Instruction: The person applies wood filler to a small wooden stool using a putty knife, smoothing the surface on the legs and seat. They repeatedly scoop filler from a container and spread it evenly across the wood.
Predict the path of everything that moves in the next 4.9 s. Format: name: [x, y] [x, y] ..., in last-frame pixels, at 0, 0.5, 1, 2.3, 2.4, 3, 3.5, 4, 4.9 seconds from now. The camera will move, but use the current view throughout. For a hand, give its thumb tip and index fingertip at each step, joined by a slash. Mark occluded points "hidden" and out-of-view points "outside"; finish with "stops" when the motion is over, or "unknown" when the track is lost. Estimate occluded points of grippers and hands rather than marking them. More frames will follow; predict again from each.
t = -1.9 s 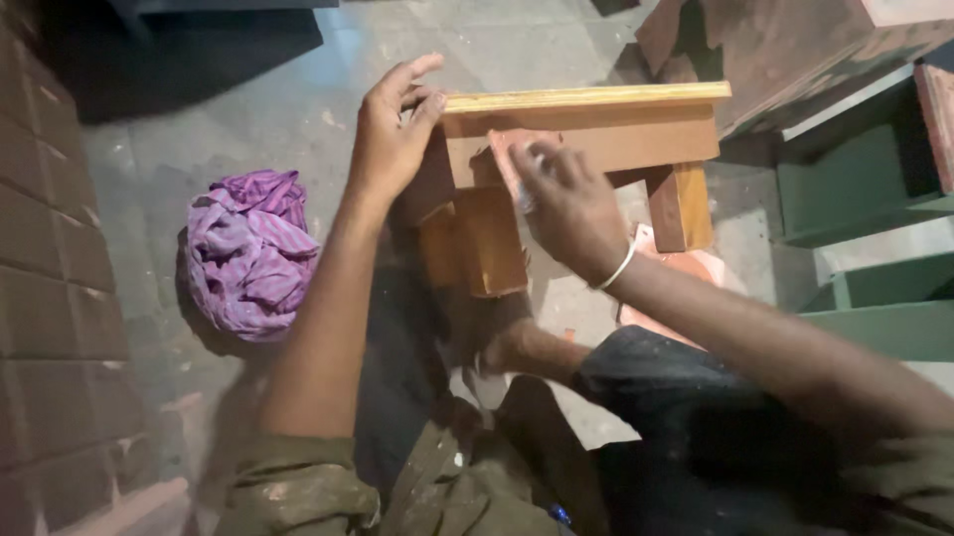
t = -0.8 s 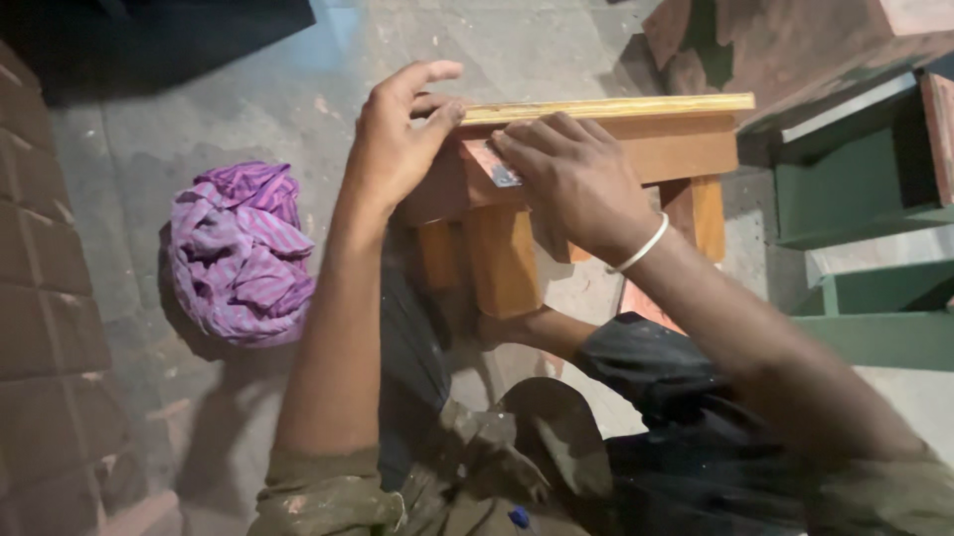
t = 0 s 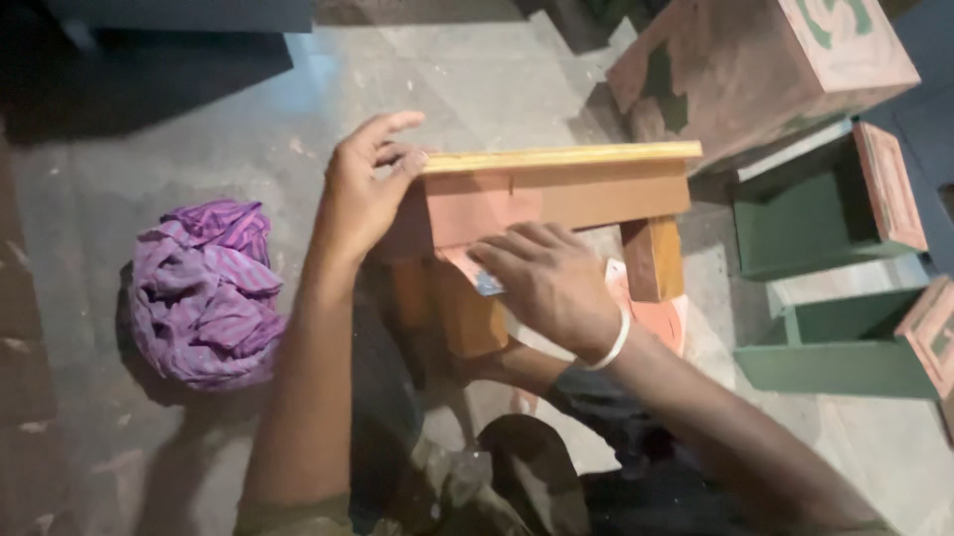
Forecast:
small wooden stool: [549, 213] [547, 199] [549, 193] [555, 206] [561, 205] [570, 204] [572, 201] [573, 202] [565, 214]
flat metal putty knife: [474, 270] [502, 245] [529, 173] [577, 230] [669, 197] [700, 220] [698, 188] [644, 221] [691, 183]
left hand: [424, 152]/[423, 114] [467, 91]/[435, 104] [451, 68]/[427, 83] [597, 119]/[573, 120] [598, 131]/[571, 126] [578, 134]/[571, 153] [587, 134]/[582, 147] [582, 137]/[577, 149] [564, 153]/[559, 170]
right hand: [505, 278]/[481, 252] [522, 282]/[510, 240] [510, 200]/[510, 162] [602, 252]/[592, 225] [673, 225]/[658, 186] [706, 229]/[695, 202] [707, 210]/[695, 187] [651, 249]/[642, 215] [698, 197]/[686, 164]

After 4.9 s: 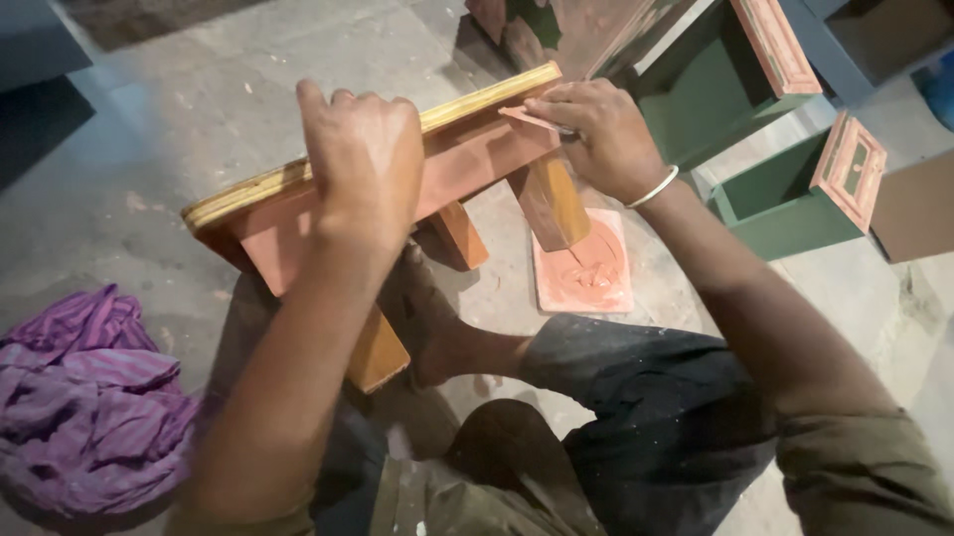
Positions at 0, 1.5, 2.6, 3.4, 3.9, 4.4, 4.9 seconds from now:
small wooden stool: [410, 201] [412, 199] [405, 198] [405, 224] [400, 215] [384, 214] [372, 213]
flat metal putty knife: [534, 119] [558, 107] [549, 146] [424, 249] [393, 328] [363, 368] [342, 363]
left hand: [378, 132]/[383, 153] [390, 132]/[390, 129] [390, 140]/[389, 131] [297, 170]/[290, 165] [263, 183]/[256, 163] [262, 185]/[242, 170] [254, 184]/[232, 172]
right hand: [547, 132]/[519, 100] [579, 115]/[553, 97] [576, 159]/[546, 138] [474, 259]/[435, 236] [420, 403]/[399, 312] [395, 419]/[362, 360] [380, 394]/[345, 359]

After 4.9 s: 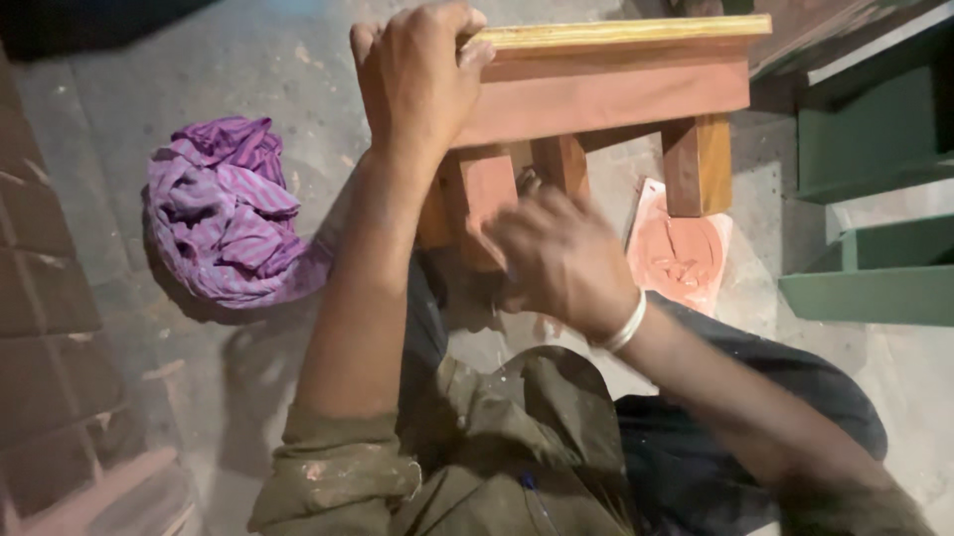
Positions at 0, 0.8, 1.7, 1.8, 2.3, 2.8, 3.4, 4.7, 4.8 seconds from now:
small wooden stool: [578, 115] [578, 118] [592, 109] [590, 115] [605, 108] [589, 108] [598, 111] [582, 111] [583, 111]
flat metal putty knife: [489, 241] [510, 283] [496, 258] [510, 303] [838, 171] [764, 174] [751, 235] [800, 158] [766, 144]
left hand: [492, 46]/[481, 26] [490, 44]/[480, 23] [500, 41]/[483, 23] [499, 40]/[486, 21] [609, 68]/[585, 29] [647, 70]/[654, 22] [654, 62]/[663, 8] [661, 90]/[673, 34] [665, 86]/[673, 33]
right hand: [508, 283]/[495, 238] [510, 305]/[487, 240] [517, 295]/[493, 237] [537, 306]/[499, 263] [837, 185]/[824, 169] [769, 220]/[753, 185] [764, 249]/[751, 212] [812, 192]/[800, 151] [776, 166]/[768, 132]

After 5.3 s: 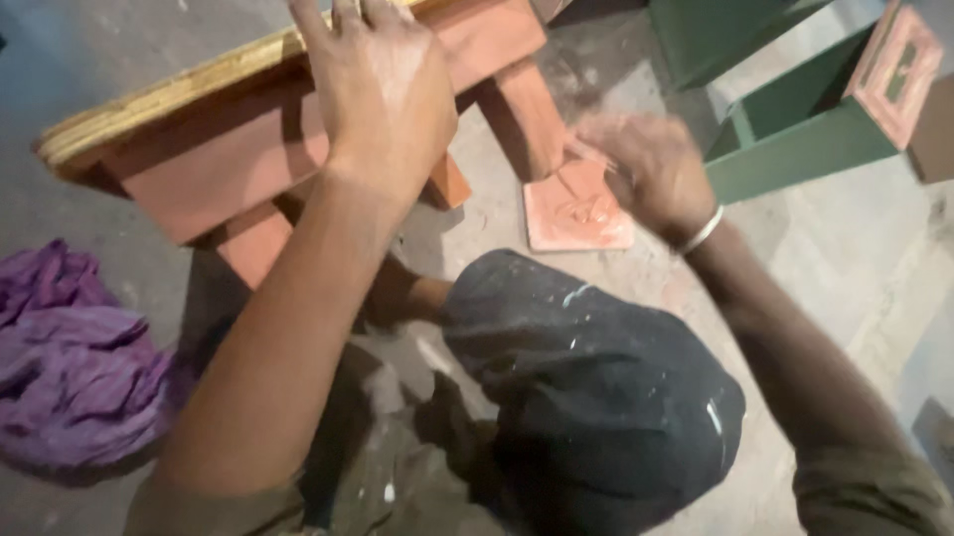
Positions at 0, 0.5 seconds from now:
flat metal putty knife: [586, 150] [523, 97]
right hand: [601, 169]/[574, 137] [539, 111]/[526, 83]

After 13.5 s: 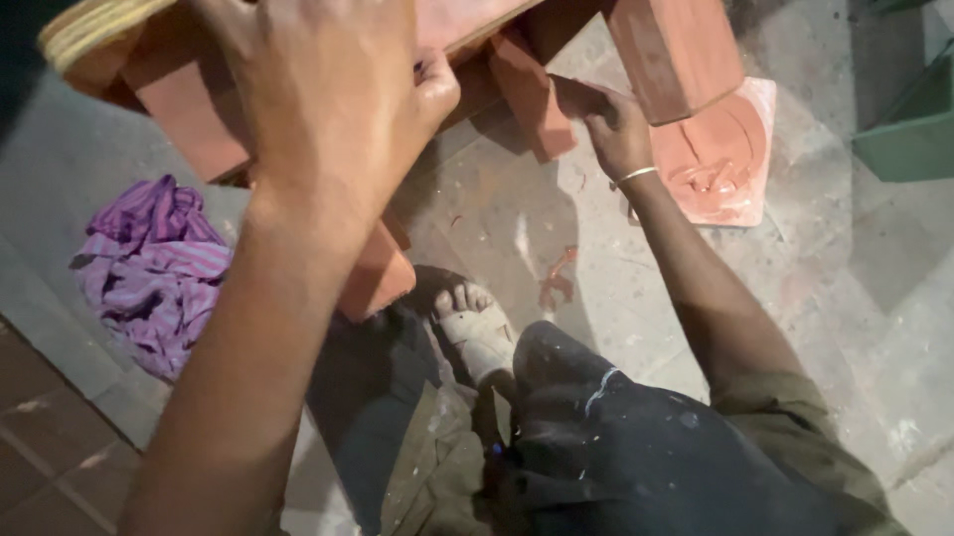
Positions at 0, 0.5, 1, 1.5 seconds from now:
small wooden stool: hidden hidden [399, 69] [466, 93]
flat metal putty knife: [574, 98] [593, 138] [560, 167] [721, 159]
right hand: [594, 113]/[593, 87] [599, 151]/[601, 144] [563, 165]/[560, 167] [727, 168]/[732, 156]

